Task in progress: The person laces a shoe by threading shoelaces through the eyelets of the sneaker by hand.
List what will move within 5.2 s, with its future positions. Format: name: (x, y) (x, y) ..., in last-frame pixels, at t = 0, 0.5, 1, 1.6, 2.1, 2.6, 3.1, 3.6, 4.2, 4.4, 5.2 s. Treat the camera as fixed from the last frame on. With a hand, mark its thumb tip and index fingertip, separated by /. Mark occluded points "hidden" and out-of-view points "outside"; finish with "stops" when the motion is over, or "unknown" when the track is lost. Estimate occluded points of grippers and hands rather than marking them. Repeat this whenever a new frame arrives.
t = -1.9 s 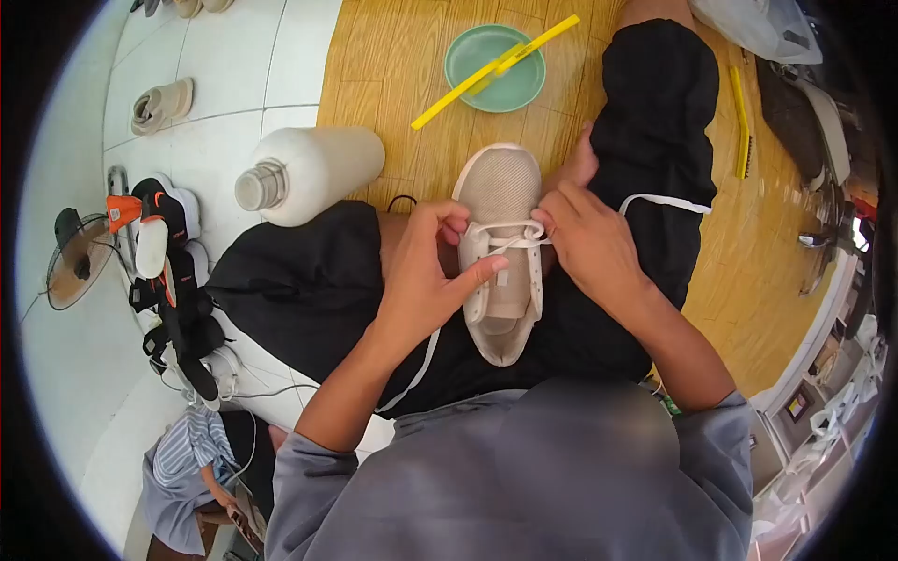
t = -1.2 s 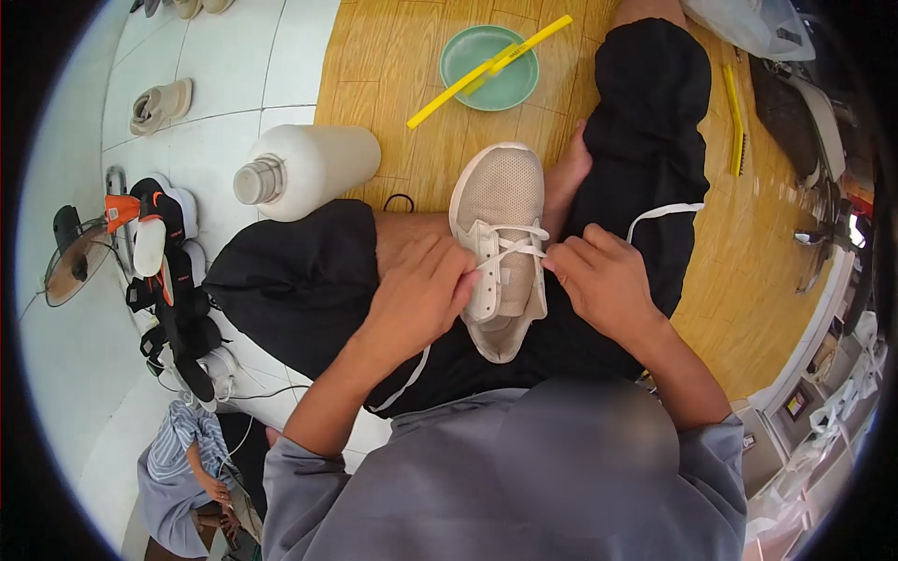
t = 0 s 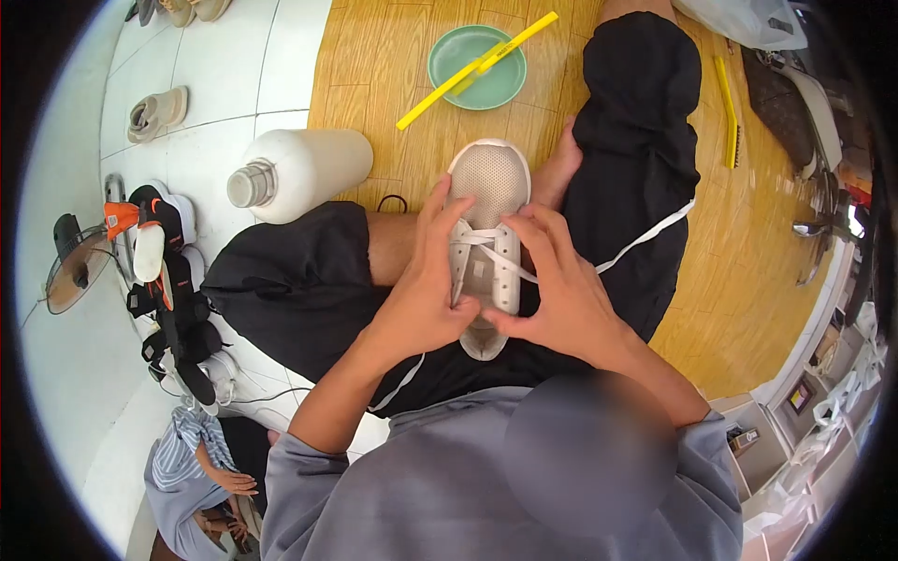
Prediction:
white shoelace: (481, 241) (473, 227) (477, 226) (484, 233) (489, 233) (486, 228) (494, 230) (495, 231) (495, 228) (496, 238) (510, 226)
left hand: (470, 293)/(468, 195) (468, 294)/(446, 212) (453, 268)/(435, 225) (453, 286)/(441, 276) (364, 376)/(365, 368) (309, 339)/(290, 299) (481, 267)/(468, 203) (471, 264)/(465, 223) (471, 274)/(480, 248) (492, 278)/(500, 261) (501, 268)/(502, 239)
right hand: (497, 305)/(512, 220) (504, 301)/(492, 271) (505, 294)/(526, 246) (507, 284)/(522, 245) (657, 270)/(651, 246) (704, 266)/(702, 227) (537, 269)/(543, 255) (667, 275)/(666, 266) (739, 289)/(736, 279) (706, 332)/(699, 358) (545, 243)/(535, 208)

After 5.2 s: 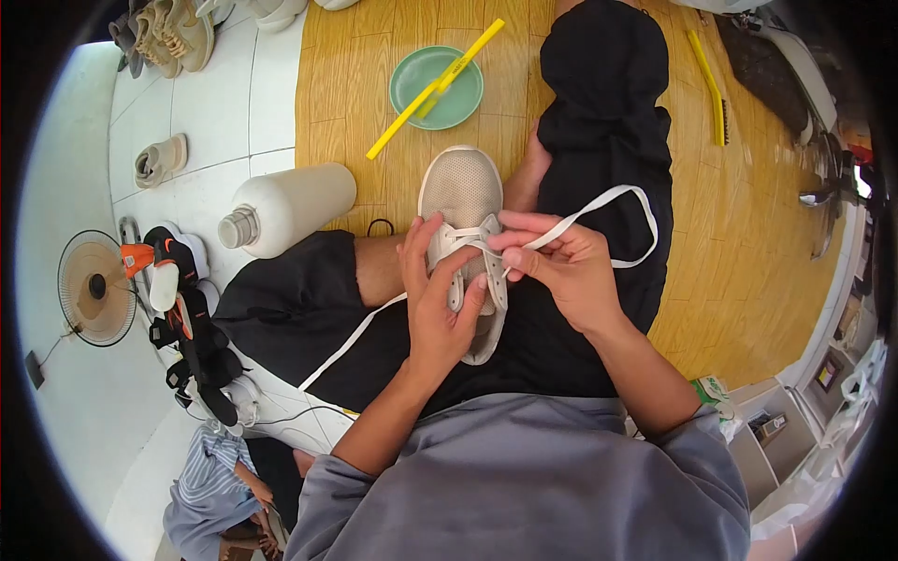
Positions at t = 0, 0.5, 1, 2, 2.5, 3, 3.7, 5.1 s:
beige mesh sneaker: (466, 252) (466, 255) (465, 253) (468, 256) (454, 268) stops
white shoelace: (474, 238) (475, 241) (472, 240) (482, 247) (475, 261) (480, 260) (459, 258) (457, 247)
left hand: (478, 280)/(475, 252) (473, 277)/(476, 253) (485, 279)/(479, 253) (483, 290)/(479, 276) (395, 459)/(396, 462) (413, 445)/(397, 443) (388, 460)/(386, 421) (348, 376)/(349, 368)
right hand: (509, 251)/(499, 218) (503, 239)/(512, 232) (499, 239)/(506, 243) (494, 281)/(517, 277) (490, 280)/(513, 281) (499, 282)/(511, 257) (479, 298)/(487, 253) (475, 317)/(469, 296)

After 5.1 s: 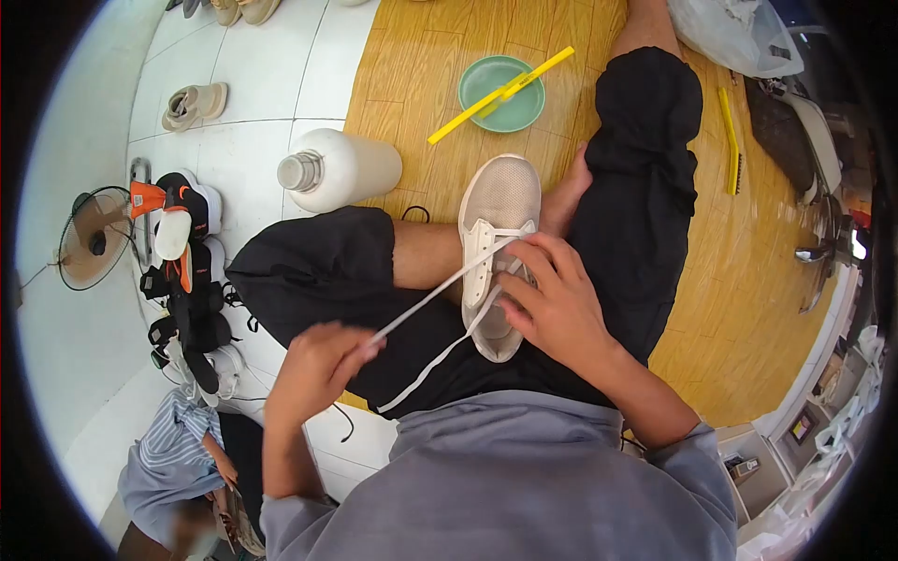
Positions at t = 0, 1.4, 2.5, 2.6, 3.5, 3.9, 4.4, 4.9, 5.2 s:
beige mesh sneaker: (497, 255) (495, 252) (497, 253) (496, 254) (501, 255) (489, 245) (485, 237) (480, 232) (483, 227)
white shoelace: (502, 240) (461, 263) (487, 242) (486, 237) (504, 276) (496, 234) (469, 205) stops
left hand: (371, 351)/(373, 343) (454, 261)/(449, 241) (495, 280)/(484, 234) (502, 291)/(483, 231) (472, 304)/(476, 293) (466, 273)/(467, 250) (443, 279)/(417, 240) outside/(742, 560) unknown
right hand: (508, 309)/(509, 286) (515, 262)/(514, 243) (499, 264)/(499, 247) (498, 263)/(500, 249) (545, 341)/(550, 333) (608, 534)/(603, 516) (490, 260)/(499, 235) stops

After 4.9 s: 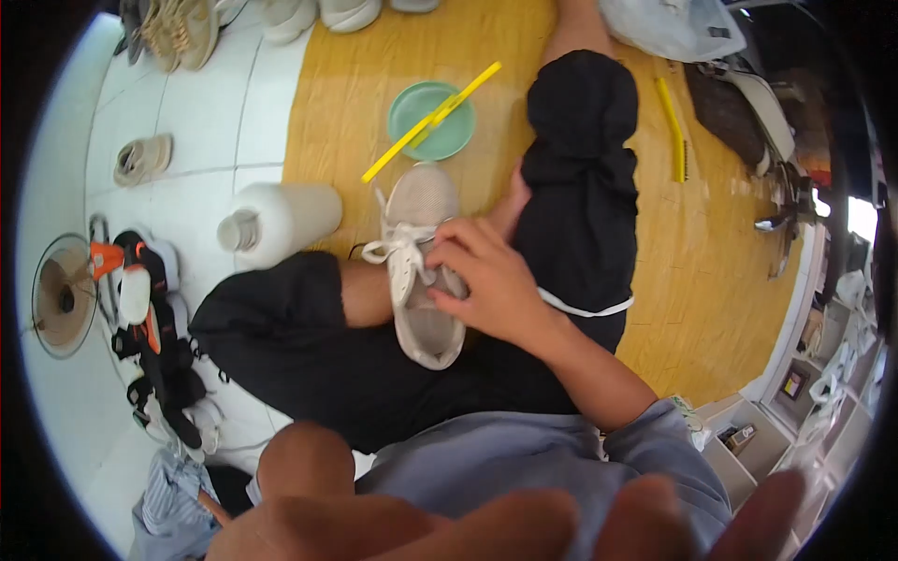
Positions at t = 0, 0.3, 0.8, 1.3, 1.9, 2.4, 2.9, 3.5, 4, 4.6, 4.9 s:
beige mesh sneaker: (421, 266) (423, 262) (428, 260) (425, 266) (415, 272) (418, 280) (433, 298) (427, 301) (420, 317) (428, 317) (437, 320)
white shoelace: (404, 240) (402, 239) (412, 239) (404, 238) (398, 237) (403, 254) (427, 284) (419, 281) (417, 300) (425, 306) (436, 308)
right hand: (435, 295)/(437, 266) (438, 294)/(442, 269) (436, 292)/(441, 269) (434, 285)/(437, 260) (434, 282)/(431, 253) (438, 299)/(432, 274) (467, 392)/(478, 385) (452, 314)/(448, 293) (448, 320)/(432, 300) (454, 329)/(458, 319) (479, 354)/(482, 346)

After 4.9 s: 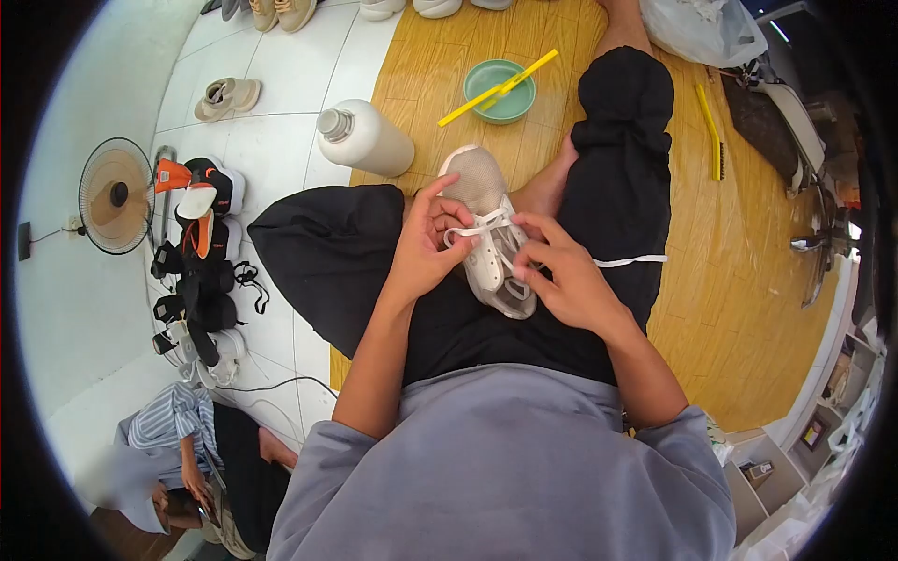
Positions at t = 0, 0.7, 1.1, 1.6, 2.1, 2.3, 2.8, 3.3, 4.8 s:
beige mesh sneaker: (487, 234) (496, 234) (498, 234) (505, 219) (499, 219) (503, 227) (506, 229) (515, 228) (496, 228)
white shoelace: (487, 224) (501, 230) (504, 231) (505, 209) (481, 203) (488, 221) (509, 213) (512, 226) (493, 220)
left hand: (479, 241)/(458, 179) (483, 249)/(478, 199) (486, 253)/(478, 190) (506, 248)/(497, 178) (489, 234)/(480, 165) (488, 254)/(494, 181) (480, 257)/(489, 190) (501, 327)/(531, 274) (304, 228)/(321, 222)
right hand: (520, 273)/(524, 265) (521, 378)/(525, 369) (522, 412)/(526, 401) (471, 378)/(493, 370) (561, 380)/(604, 369) (713, 261)/(690, 265) (541, 316)/(558, 294) (429, 460)/(467, 430) (521, 207)/(510, 193)

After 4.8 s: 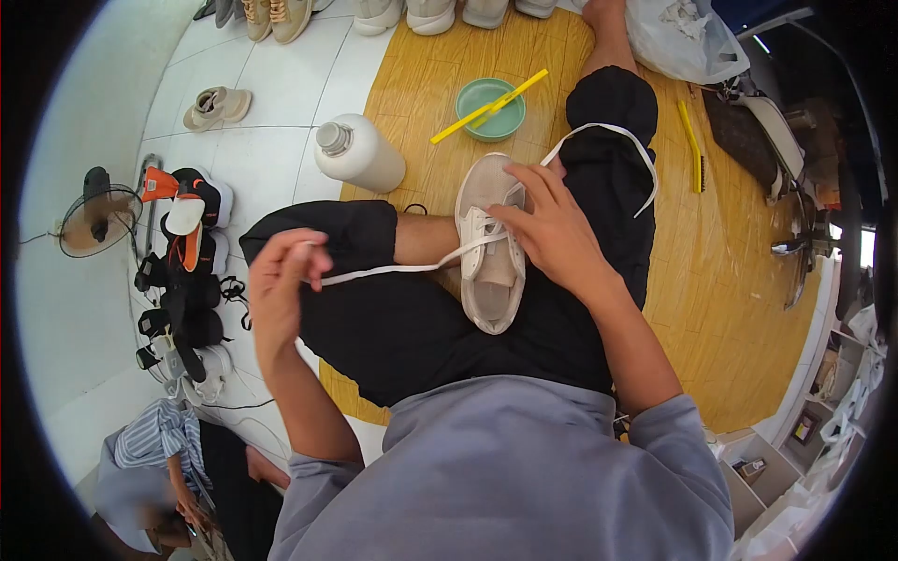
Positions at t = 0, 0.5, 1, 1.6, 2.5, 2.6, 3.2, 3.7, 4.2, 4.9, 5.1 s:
left hand: (302, 243)/(319, 237) (456, 244)/(465, 229) (459, 243)/(464, 233) (459, 245)/(461, 235) (495, 275)/(485, 210) (497, 274)/(484, 215) (493, 267)/(469, 224) (478, 240)/(477, 230) (482, 239)/(470, 230) (494, 273)/(477, 255) (488, 279)/(475, 240)
right hand: (515, 223)/(504, 210) (499, 252)/(498, 238) (497, 241)/(499, 229) (493, 248)/(496, 239) (495, 252)/(495, 242) (505, 256)/(505, 245) (737, 359)/(757, 320) (501, 267)/(508, 245) (494, 268)/(500, 248) (502, 260)/(504, 255) (512, 274)/(512, 269)

